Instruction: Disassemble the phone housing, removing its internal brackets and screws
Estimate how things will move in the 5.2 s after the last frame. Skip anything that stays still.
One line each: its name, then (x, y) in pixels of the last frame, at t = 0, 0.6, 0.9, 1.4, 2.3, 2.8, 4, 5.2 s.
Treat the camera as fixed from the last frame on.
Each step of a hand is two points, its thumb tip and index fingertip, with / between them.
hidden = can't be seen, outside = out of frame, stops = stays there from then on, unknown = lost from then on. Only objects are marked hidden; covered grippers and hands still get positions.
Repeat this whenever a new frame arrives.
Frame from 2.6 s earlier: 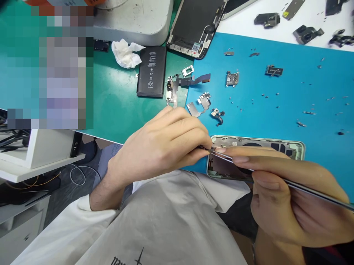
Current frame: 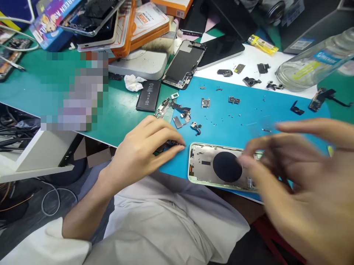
metal tweezers: hidden (211, 158) (207, 140) (205, 139) (211, 141) (209, 140) (252, 145) (230, 164)

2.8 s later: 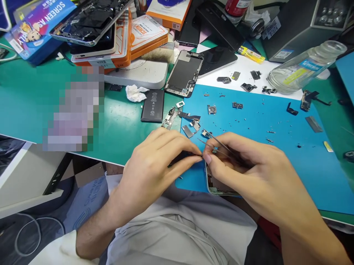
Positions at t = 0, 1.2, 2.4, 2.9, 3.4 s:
metal tweezers: (228, 151) (273, 153) (247, 172) (242, 169) (227, 164)
wireless charging coil with black flex cable: (178, 158) hidden (174, 166) (175, 165) hidden
right hand: (205, 154)/(207, 161) (270, 153)/(249, 138) (250, 169)/(238, 168) (248, 166)/(238, 163) (230, 164)/(223, 161)

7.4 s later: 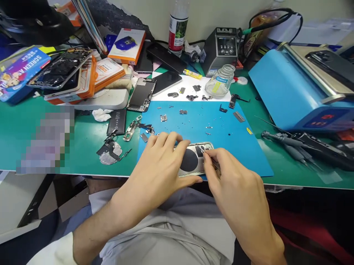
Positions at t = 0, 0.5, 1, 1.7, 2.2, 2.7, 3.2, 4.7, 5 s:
pale green phone housing: (187, 160) (187, 161) (187, 161) (187, 162) (187, 161) (187, 162) (188, 163) (196, 167) (196, 168)
metal tweezers: (215, 161) (211, 162) (226, 168) (210, 163) (226, 168) (214, 162) (215, 162) (220, 153) (214, 152)
left hand: (197, 175)/(188, 144) (197, 169)/(191, 146) (199, 174)/(190, 145) (197, 168)/(191, 146) (198, 172)/(190, 146) (197, 170)/(195, 146) (197, 171)/(195, 146) (201, 156)/(199, 153) (198, 150)/(197, 156)
right hand: (204, 156)/(208, 163) (203, 155)/(206, 164) (211, 155)/(213, 159) (203, 155)/(207, 163) (210, 156)/(211, 157) (206, 156)/(210, 161) (207, 155)/(210, 161) (211, 150)/(209, 151) (209, 149)/(204, 150)

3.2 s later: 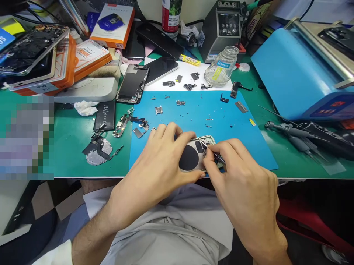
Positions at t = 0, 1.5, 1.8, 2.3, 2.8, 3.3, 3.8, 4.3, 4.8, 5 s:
pale green phone housing: (187, 158) (198, 163) (198, 164) (198, 163) (200, 167) (192, 166) (192, 168) (195, 165) stops
metal tweezers: (217, 156) (223, 146) (216, 146) (220, 144) (249, 150) (213, 149) (249, 148) (286, 141) (283, 121) (251, 133)
left hand: (198, 167)/(195, 140) (201, 150)/(199, 147) (198, 144)/(197, 151) (192, 143)/(196, 144) (192, 166)/(195, 157) (183, 186)/(175, 171) (181, 184)/(175, 168) (184, 182)/(179, 159) (184, 183)/(176, 161) (184, 183)/(176, 160)
right hand: (208, 149)/(211, 156) (213, 144)/(210, 144) (210, 142)/(204, 144) (208, 144)/(206, 145) (237, 141)/(229, 142) (200, 145)/(197, 149) (239, 140)/(227, 138) (288, 138)/(286, 121) (244, 127)/(222, 128) (223, 138)/(209, 150)

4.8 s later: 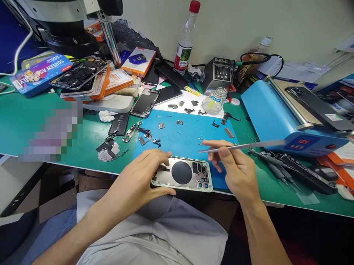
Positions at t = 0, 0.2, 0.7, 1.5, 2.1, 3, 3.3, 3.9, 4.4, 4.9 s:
pale green phone housing: (182, 174) (182, 174) (181, 174) (182, 174) (181, 173) (178, 174) (178, 173) (179, 174) (176, 175) (176, 165)
metal tweezers: (242, 146) (225, 153) (219, 150) (226, 152) (220, 142) (222, 155) (221, 151) (216, 144) (260, 157) (273, 166)
left hand: (172, 190)/(168, 168) (172, 190)/(168, 167) (172, 188)/(169, 167) (173, 189)/(169, 168) (172, 188)/(170, 167) (169, 188)/(165, 168) (169, 187)/(164, 168) (169, 188)/(166, 168) (157, 186)/(162, 169) (191, 135)/(191, 142)
right hand: (219, 147)/(205, 146) (206, 154)/(195, 162) (202, 155)/(195, 165) (204, 155)/(196, 163) (203, 149)/(199, 163) (202, 156)/(195, 164) (202, 156)/(195, 165) (199, 144)/(198, 161) (245, 154)/(229, 159) (254, 153)/(238, 147)

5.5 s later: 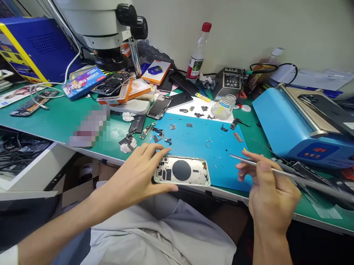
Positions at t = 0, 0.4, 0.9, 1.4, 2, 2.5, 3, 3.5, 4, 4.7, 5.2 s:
metal tweezers: (271, 170) (205, 164) (224, 140) (195, 163) (188, 167) (186, 165) (184, 164) (190, 166) (188, 165) (188, 164) hidden
right hand: (259, 160)/(242, 154) (198, 167)/(196, 144) (225, 147)/(226, 138) (184, 159)/(182, 161) (183, 161)/(186, 167) (185, 161)/(185, 169) (186, 160)/(186, 169) (183, 159)/(187, 167) stops

